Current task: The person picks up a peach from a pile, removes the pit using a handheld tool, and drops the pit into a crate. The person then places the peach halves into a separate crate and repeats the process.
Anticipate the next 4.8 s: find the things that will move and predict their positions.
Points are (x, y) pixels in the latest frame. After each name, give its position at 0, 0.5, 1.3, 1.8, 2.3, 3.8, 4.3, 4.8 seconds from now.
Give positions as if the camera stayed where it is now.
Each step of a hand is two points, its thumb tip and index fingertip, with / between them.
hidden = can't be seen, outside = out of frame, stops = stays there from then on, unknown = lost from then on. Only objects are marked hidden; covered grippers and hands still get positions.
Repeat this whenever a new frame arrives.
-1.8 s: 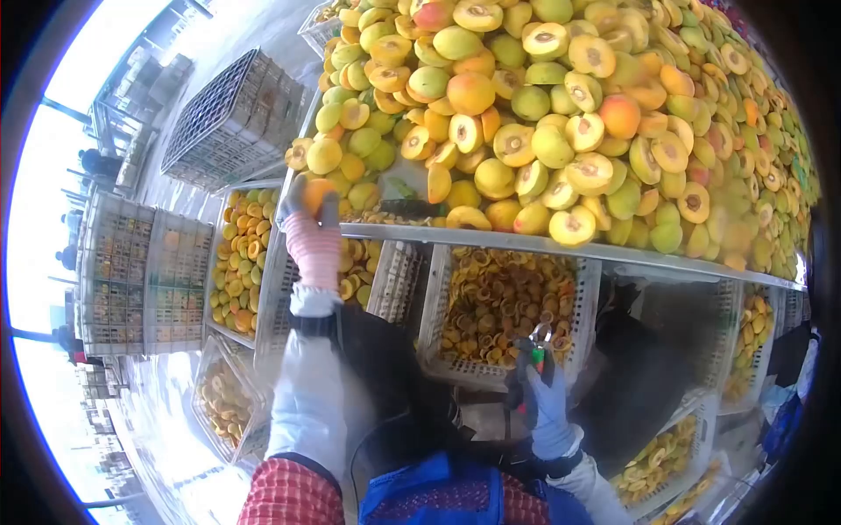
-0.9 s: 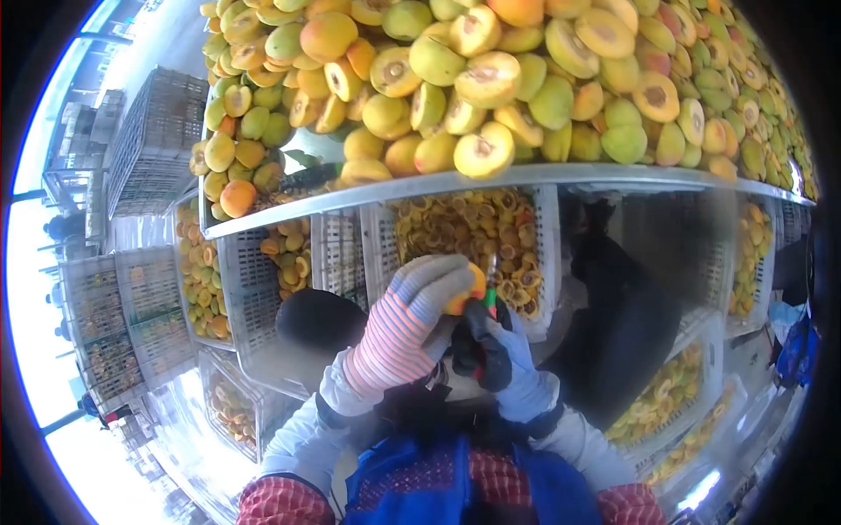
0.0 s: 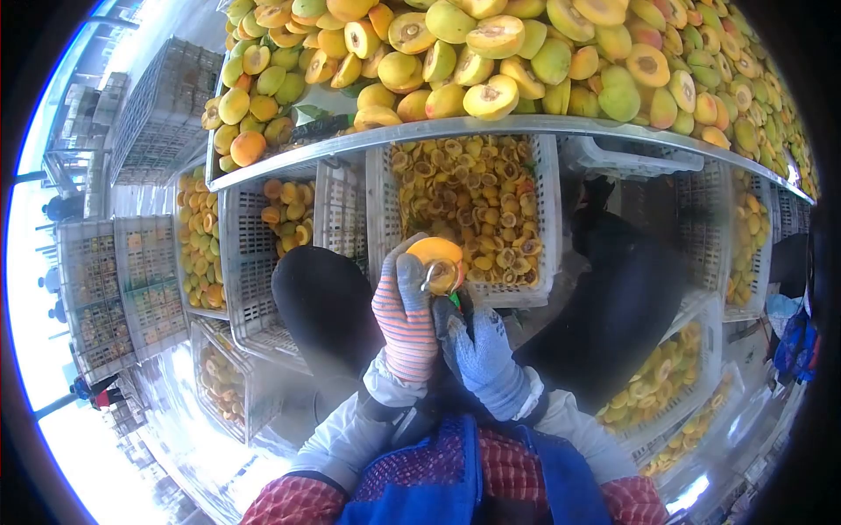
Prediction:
pitting tool with red and green handle: (452, 298) (455, 302) (476, 312) (470, 287) (461, 272) (456, 284) (465, 263) (459, 296)
orange peach half: (435, 265) (455, 273) (311, 270) hidden hidden hidden hidden hidden
yellow peach half: (377, 118) (377, 118) (377, 118) (382, 114) (456, 238) hidden hidden hidden
yellow-green peach half: (376, 98) (376, 98) (376, 98) (376, 98) (376, 98) (376, 98) (431, 225) (449, 261)
left hand: (406, 260)/(420, 241) (439, 260)/(456, 251) (277, 256)/(303, 246) (398, 108)/(376, 94) (447, 208)/(439, 215) (373, 114)/(352, 90) (427, 205)/(438, 196) (428, 239)/(451, 237)
right hand: (440, 322)/(457, 286) (460, 317)/(451, 311) (483, 293)/(470, 326) (479, 271)/(454, 294) (458, 287)/(451, 268) (466, 268)/(445, 286) (467, 273)/(446, 277) (444, 315)/(441, 313)

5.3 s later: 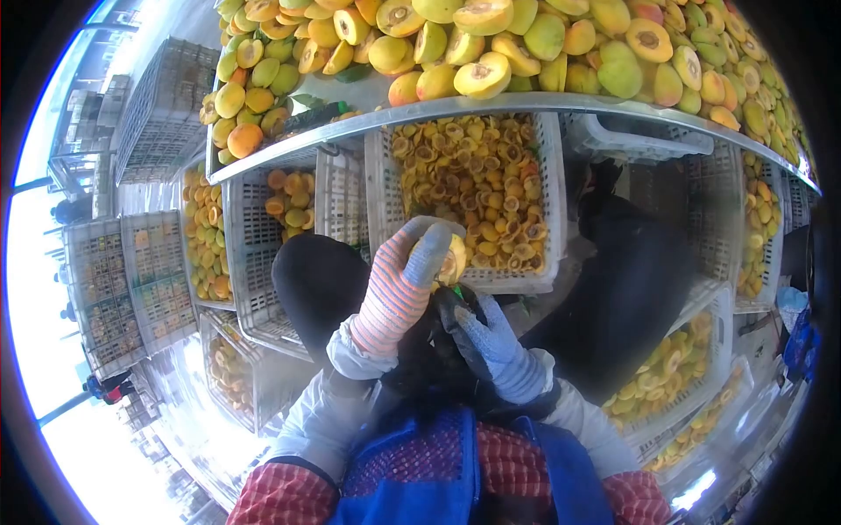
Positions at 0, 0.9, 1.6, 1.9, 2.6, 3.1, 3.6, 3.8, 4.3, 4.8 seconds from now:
pitting tool with red and green handle: (456, 291) (456, 299) (469, 266) (482, 261) (460, 272) (453, 311) (469, 301) (474, 288) (475, 268) (474, 262)
yellow peach half: (392, 55) (392, 55) (392, 55) (375, 77) (445, 239) (448, 255) (461, 266) (345, 247) hidden hidden
left hand: (444, 231)/(458, 234) (422, 235)/(454, 246) (375, 82)/(347, 62) (393, 85)/(364, 64) (416, 228)/(440, 208) (450, 226)/(465, 236) (436, 225)/(474, 242) (323, 228)/(337, 216) (414, 90)/(390, 82) (411, 92)/(387, 71)
right hand: (449, 307)/(438, 295) (466, 284)/(467, 325) (474, 244)/(455, 274) (486, 241)/(466, 261) (452, 288)/(443, 272) (464, 296)/(433, 302) (478, 279)/(486, 328) (480, 269)/(481, 306) (483, 249)/(459, 266) (481, 238)/(459, 262)

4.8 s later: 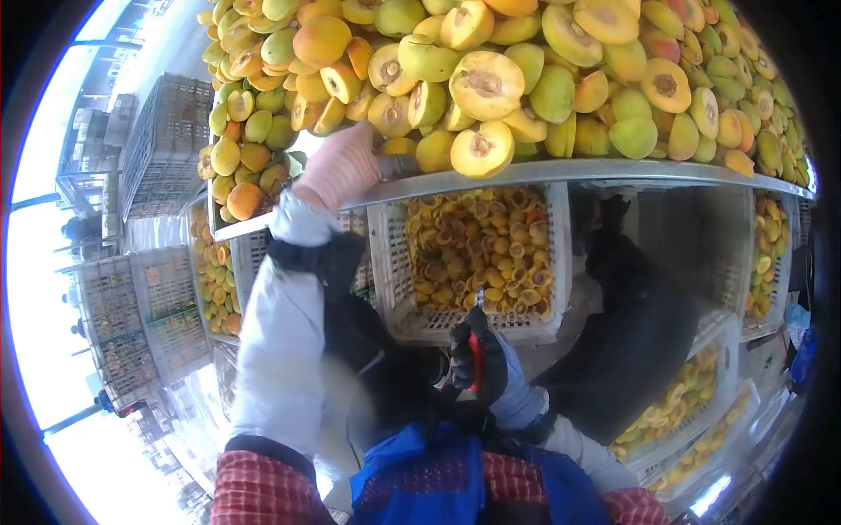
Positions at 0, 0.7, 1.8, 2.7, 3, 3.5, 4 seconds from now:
pitting tool with red and green handle: (474, 336) (466, 342) (466, 376) (454, 406) (457, 383) (452, 353) (478, 331)
orange peach half: (397, 150) (445, 316) (454, 343) (456, 353) (322, 316) hidden hidden
yellow peach half: hidden hidden hidden hidden hidden (292, 151) (402, 240)
left hand: (407, 160)/(382, 132) (433, 350)/(448, 275) (434, 339)/(449, 317) (429, 331)/(470, 334) (290, 309)/(301, 288) (303, 148)/(264, 131) (401, 275)/(400, 225)
right hand: (482, 313)/(460, 335) (456, 356)/(445, 345) (452, 378)/(449, 374) (466, 371)/(459, 414) (460, 355)/(444, 381) (452, 333)/(443, 361) (488, 320)/(462, 330)

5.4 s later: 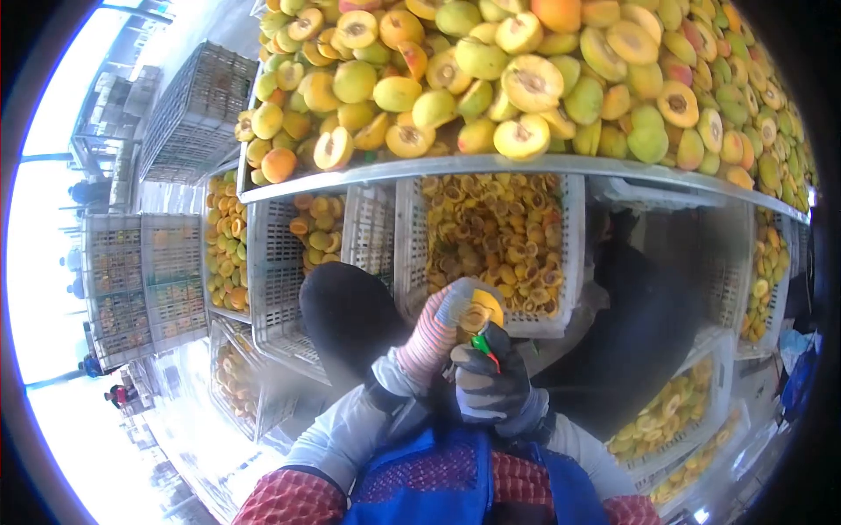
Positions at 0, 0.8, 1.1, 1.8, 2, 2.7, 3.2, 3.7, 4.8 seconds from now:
pitting tool with red and green handle: (482, 345) (353, 123) (308, 94) (331, 104) (341, 116) stops
pitting tool with black handle: hidden hidden hidden hidden (307, 150) (431, 333) (449, 356) (465, 315) (512, 287)
yellow peach half: (481, 311) (271, 275) (267, 290) (265, 308) (261, 311) (378, 320) (415, 330) hidden hidden
yellow peach half: hidden hidden hidden hidden hidden (415, 138) (415, 138) (415, 138) (474, 290)
left hand: (469, 284)/(490, 300) (244, 267)/(269, 259) (242, 285)/(264, 277) (246, 307)/(262, 300) (238, 308)/(261, 300) (347, 303)/(376, 298) (380, 318)/(405, 306) (321, 209)/(311, 196) (457, 278)/(464, 257)
right hand: (495, 324)/(485, 368) (367, 130)/(349, 98) (316, 105)/(292, 81) (327, 152)/(327, 145) (306, 162)/(305, 137) (427, 371)/(428, 328) (445, 362)/(460, 349) (476, 314)/(460, 316) (497, 313)/(491, 290)

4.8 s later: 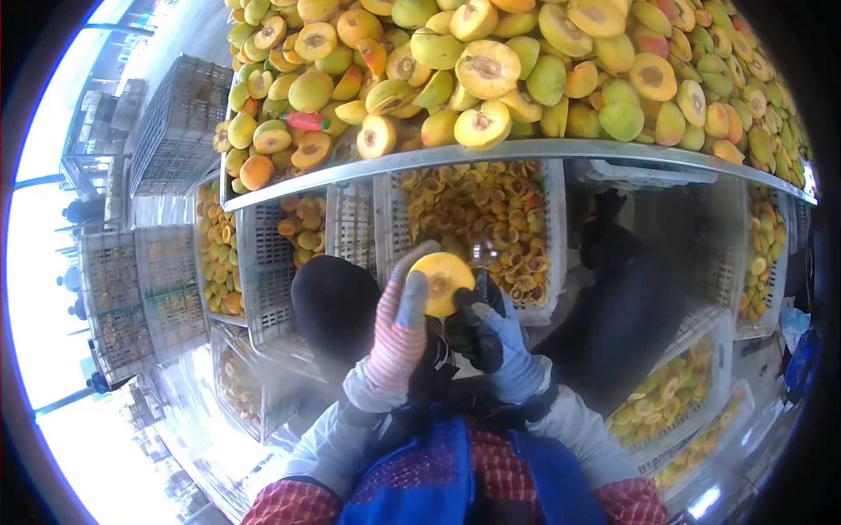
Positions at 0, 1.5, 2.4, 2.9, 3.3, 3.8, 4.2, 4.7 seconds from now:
pitting tool with black handle: (484, 278) (438, 330) (430, 341) (436, 312) (462, 278) (431, 304) (431, 317) (438, 324)
yellow peach half: (442, 283) (433, 304) (399, 315) hidden hidden hidden hidden hidden
yellow peach half: (376, 136) (376, 136) (376, 136) (376, 136) (373, 142) (420, 267) (416, 284) (424, 293)
left hand: (418, 274)/(429, 251) (418, 291)/(429, 282) (364, 294)/(395, 294) (332, 176)/(313, 165) (382, 136)/(362, 126) (395, 258)/(403, 246) (389, 283)/(390, 263) (400, 286)/(404, 273)
right hand: (467, 305)/(462, 282) (446, 334)/(427, 354) (443, 328)/(423, 376) (449, 297)/(427, 329) (468, 278)/(445, 292) (422, 325)/(441, 293) (420, 340)/(441, 300) (434, 348)/(443, 310)

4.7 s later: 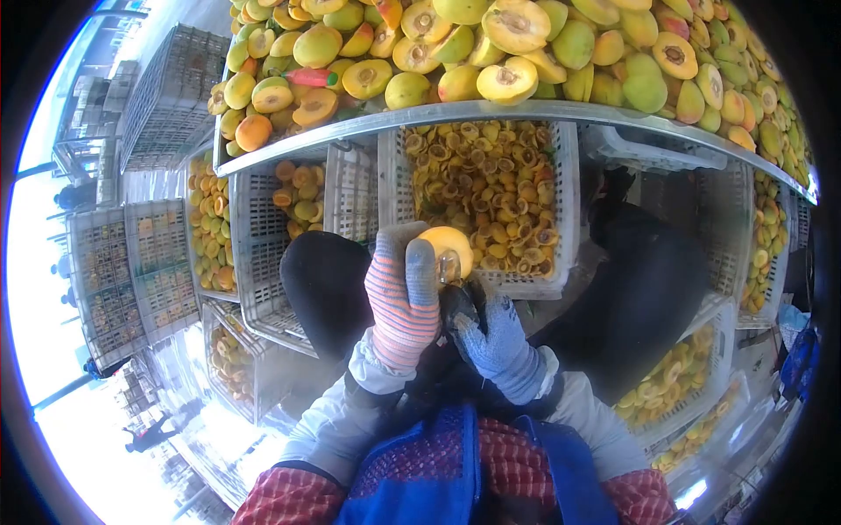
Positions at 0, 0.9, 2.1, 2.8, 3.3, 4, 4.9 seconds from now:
pitting tool with black handle: (455, 291) (454, 301) (433, 316) (431, 333) (450, 302) (458, 265) (449, 291)
yellow peach half: (444, 255) (444, 263) (428, 282) (431, 290) (402, 291) hidden hidden
yellow-green peach half: (367, 79) (367, 79) (367, 79) (367, 79) (367, 79) (377, 69) (440, 256)
left hand: (418, 245)/(421, 232) (441, 244)/(448, 238) (429, 267)/(437, 258) (427, 273)/(431, 261) (373, 275)/(398, 265) (392, 70)/(358, 67) (416, 238)/(431, 230)
right hand: (451, 318)/(460, 276) (450, 315)/(446, 295) (445, 310)/(430, 341) (450, 320)/(435, 359) (479, 280)/(464, 332) (472, 251)/(446, 283) (444, 309)/(464, 283)

